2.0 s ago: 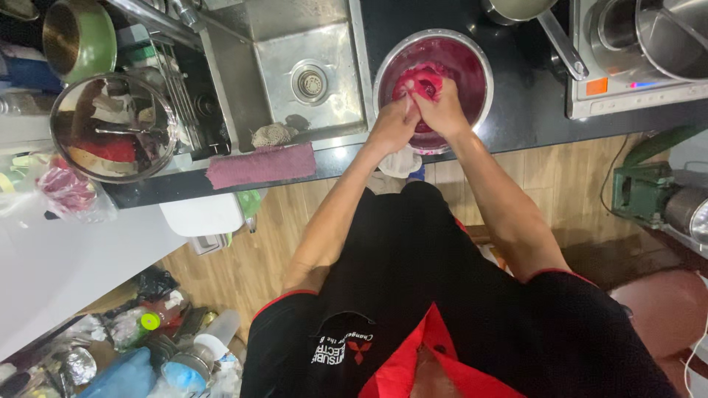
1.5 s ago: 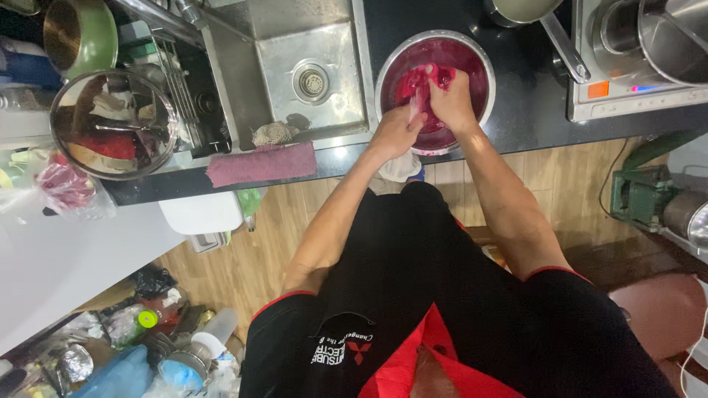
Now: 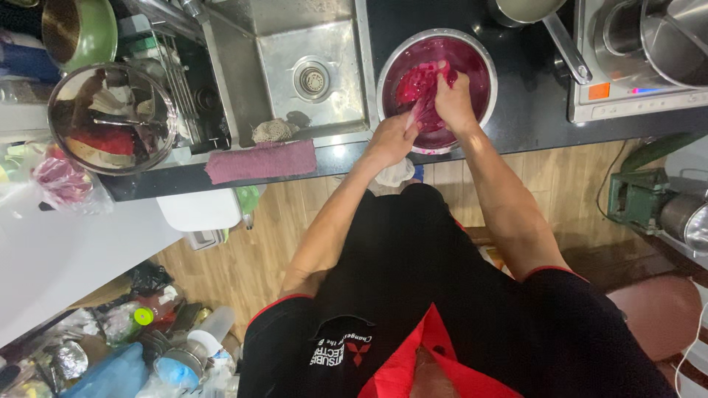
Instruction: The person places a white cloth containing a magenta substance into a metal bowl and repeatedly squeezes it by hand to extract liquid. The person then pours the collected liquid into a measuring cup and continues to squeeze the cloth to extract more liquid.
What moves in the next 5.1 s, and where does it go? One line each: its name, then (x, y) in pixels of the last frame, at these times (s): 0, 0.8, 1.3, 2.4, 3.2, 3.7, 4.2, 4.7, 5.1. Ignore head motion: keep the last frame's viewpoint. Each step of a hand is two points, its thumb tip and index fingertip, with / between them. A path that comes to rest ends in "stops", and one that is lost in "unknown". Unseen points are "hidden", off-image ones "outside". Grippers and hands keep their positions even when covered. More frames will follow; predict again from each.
left hand: (418, 124)/(420, 114) (410, 111)/(411, 93) (436, 124)/(414, 105) (415, 111)/(411, 105) (416, 110)/(410, 105) (414, 110)/(407, 104) (411, 110)/(406, 103) (410, 108)/(410, 107) (406, 101)/(413, 108)
right hand: (442, 66)/(433, 76) (443, 90)/(426, 79) (426, 82)/(420, 76) (424, 84)/(425, 76) (434, 71)/(427, 81) (433, 74)/(427, 76) (437, 73)/(431, 84) (436, 72)/(426, 71) (421, 120)/(414, 88)

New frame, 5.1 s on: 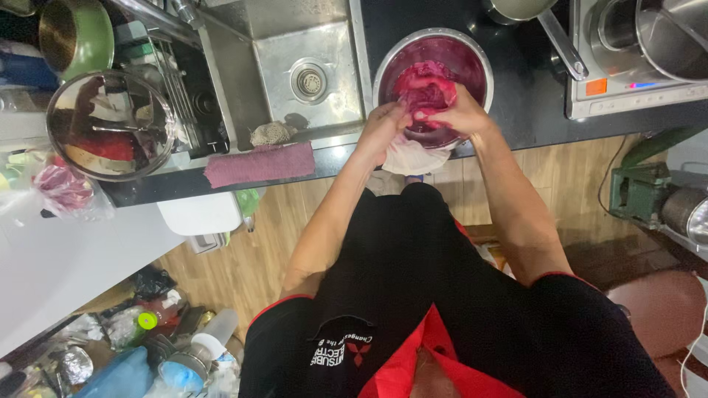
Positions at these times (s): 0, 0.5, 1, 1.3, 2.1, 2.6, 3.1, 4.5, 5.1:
left hand: (403, 101)/(410, 108) (412, 103)/(416, 107) (416, 111)/(423, 115) (415, 114)/(423, 113) (412, 109)/(418, 118) (412, 111)/(412, 112) (402, 109)/(407, 109) (415, 122)/(408, 115) (416, 129)/(412, 121)
right hand: (418, 120)/(410, 88) (435, 98)/(426, 73) (424, 86)/(421, 90) (440, 75)/(431, 86) (409, 86)/(410, 83) (415, 74)/(416, 78) (428, 64)/(431, 76) (413, 95)/(409, 96) (422, 88)/(413, 94)

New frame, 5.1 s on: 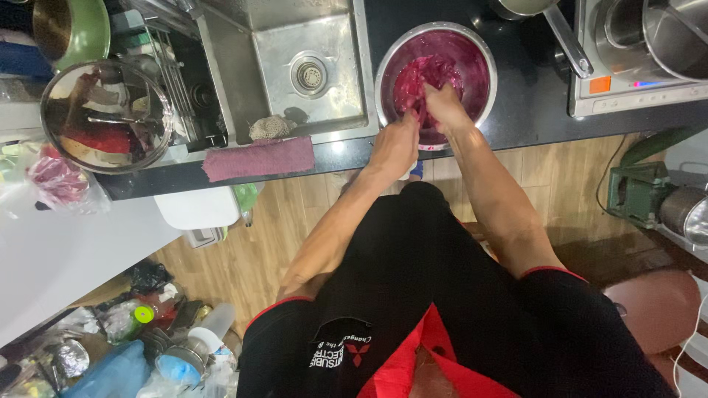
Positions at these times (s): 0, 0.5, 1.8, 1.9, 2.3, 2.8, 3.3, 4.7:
left hand: (417, 125)/(413, 117) (415, 134)/(412, 124) (413, 139)/(409, 132) (414, 140)/(409, 133) (412, 138)/(407, 129) (399, 113)/(395, 103) (417, 118)/(414, 108) (410, 150)/(411, 137)
right hand: (423, 83)/(414, 89) (431, 79)/(440, 77) (434, 64)/(432, 63) (440, 64)/(433, 69) (440, 59)/(434, 70) (443, 94)/(449, 86) (422, 95)/(403, 105) (420, 83)/(434, 77)

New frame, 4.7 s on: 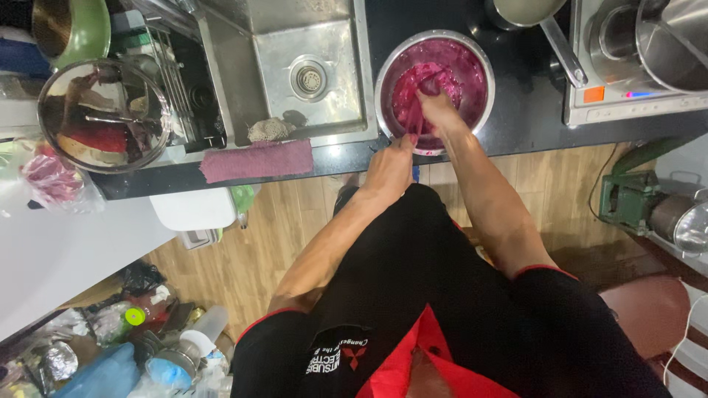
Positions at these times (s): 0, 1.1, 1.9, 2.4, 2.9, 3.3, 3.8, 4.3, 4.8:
magenta-stained white straining cloth: (419, 111) (422, 112) (431, 113) (419, 117) (420, 119) (408, 132) (418, 113) (423, 112) (430, 113)
left hand: (408, 153)/(409, 140) (407, 158)/(410, 144) (408, 147)/(409, 134) (402, 134)/(400, 120) (406, 127)/(406, 104) (409, 132)/(397, 116) (414, 139)/(410, 125) (416, 146)/(412, 136) (414, 150)/(409, 141)
right hand: (418, 89)/(432, 83) (430, 76)/(426, 74) (443, 75)/(438, 82) (447, 119)/(450, 103) (441, 100)/(452, 113) (409, 115)/(400, 109) (422, 90)/(413, 90) (427, 85)/(420, 81) (441, 78)/(433, 85)

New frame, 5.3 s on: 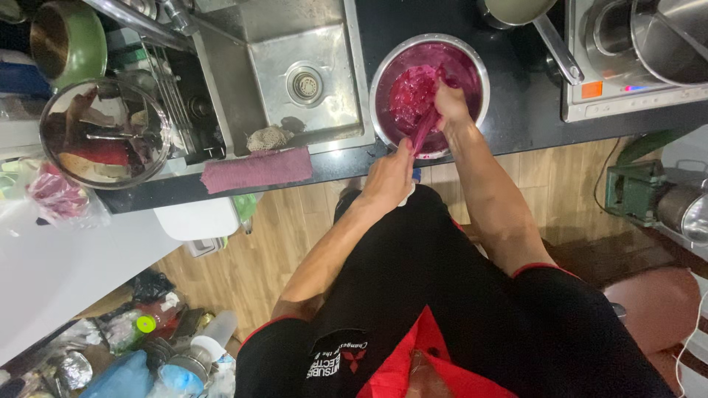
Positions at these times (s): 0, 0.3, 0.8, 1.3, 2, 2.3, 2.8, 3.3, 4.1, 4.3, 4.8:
magenta-stained white straining cloth: (427, 119) (427, 121) (426, 122) (416, 116) (408, 131) (422, 120) (421, 119) (421, 121) stops
left hand: (411, 157)/(407, 151) (411, 159)/(408, 150) (409, 159)/(405, 149) (400, 140)/(393, 122) (412, 145)/(413, 134) (411, 164)/(417, 147) (409, 166)/(416, 144) (407, 166)/(414, 149) (405, 172)/(415, 153) (407, 176)/(415, 155) (402, 174)/(409, 156)
right hand: (436, 74)/(425, 79) (442, 74)/(437, 81) (438, 79)/(430, 92) (444, 94)/(445, 83) (409, 111)/(403, 120) (421, 93)/(411, 94) (416, 88)/(408, 89) (424, 85)/(418, 87) (424, 87)/(417, 94) (425, 84)/(416, 88) (424, 81)/(420, 81)

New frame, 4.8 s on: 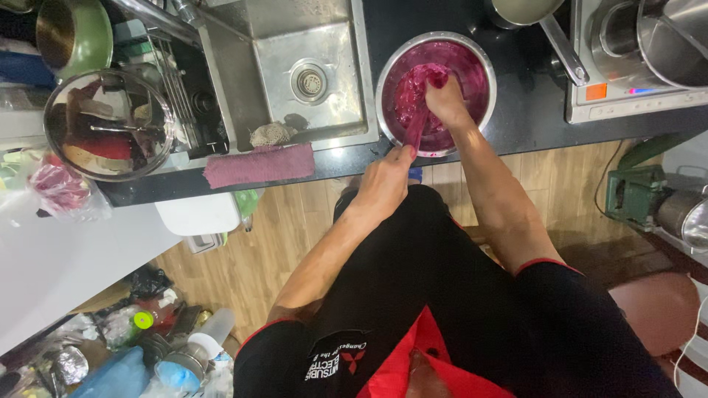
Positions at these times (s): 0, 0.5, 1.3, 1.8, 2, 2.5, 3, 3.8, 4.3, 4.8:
magenta-stained white straining cloth: (419, 119) (425, 116) (413, 124) (394, 145) (395, 138) (386, 146) (386, 151) (391, 152) (392, 153) (403, 142)
left hand: (404, 169)/(411, 151) (399, 158)/(402, 142) (390, 151)/(388, 125) (398, 136)/(395, 129) (375, 124)/(382, 119) (363, 124)/(359, 127) (377, 146)/(377, 135) (384, 160)/(386, 138) (382, 158)/(384, 130) (390, 149)/(396, 119)
right hand: (427, 77)/(423, 77) (451, 81)/(456, 78) (437, 112)/(438, 83) (402, 138)/(397, 117) (408, 126)/(402, 110) (417, 134)/(407, 124) (422, 168)/(412, 155) (423, 116)/(428, 82) (427, 113)/(426, 106) (441, 115)/(432, 102)

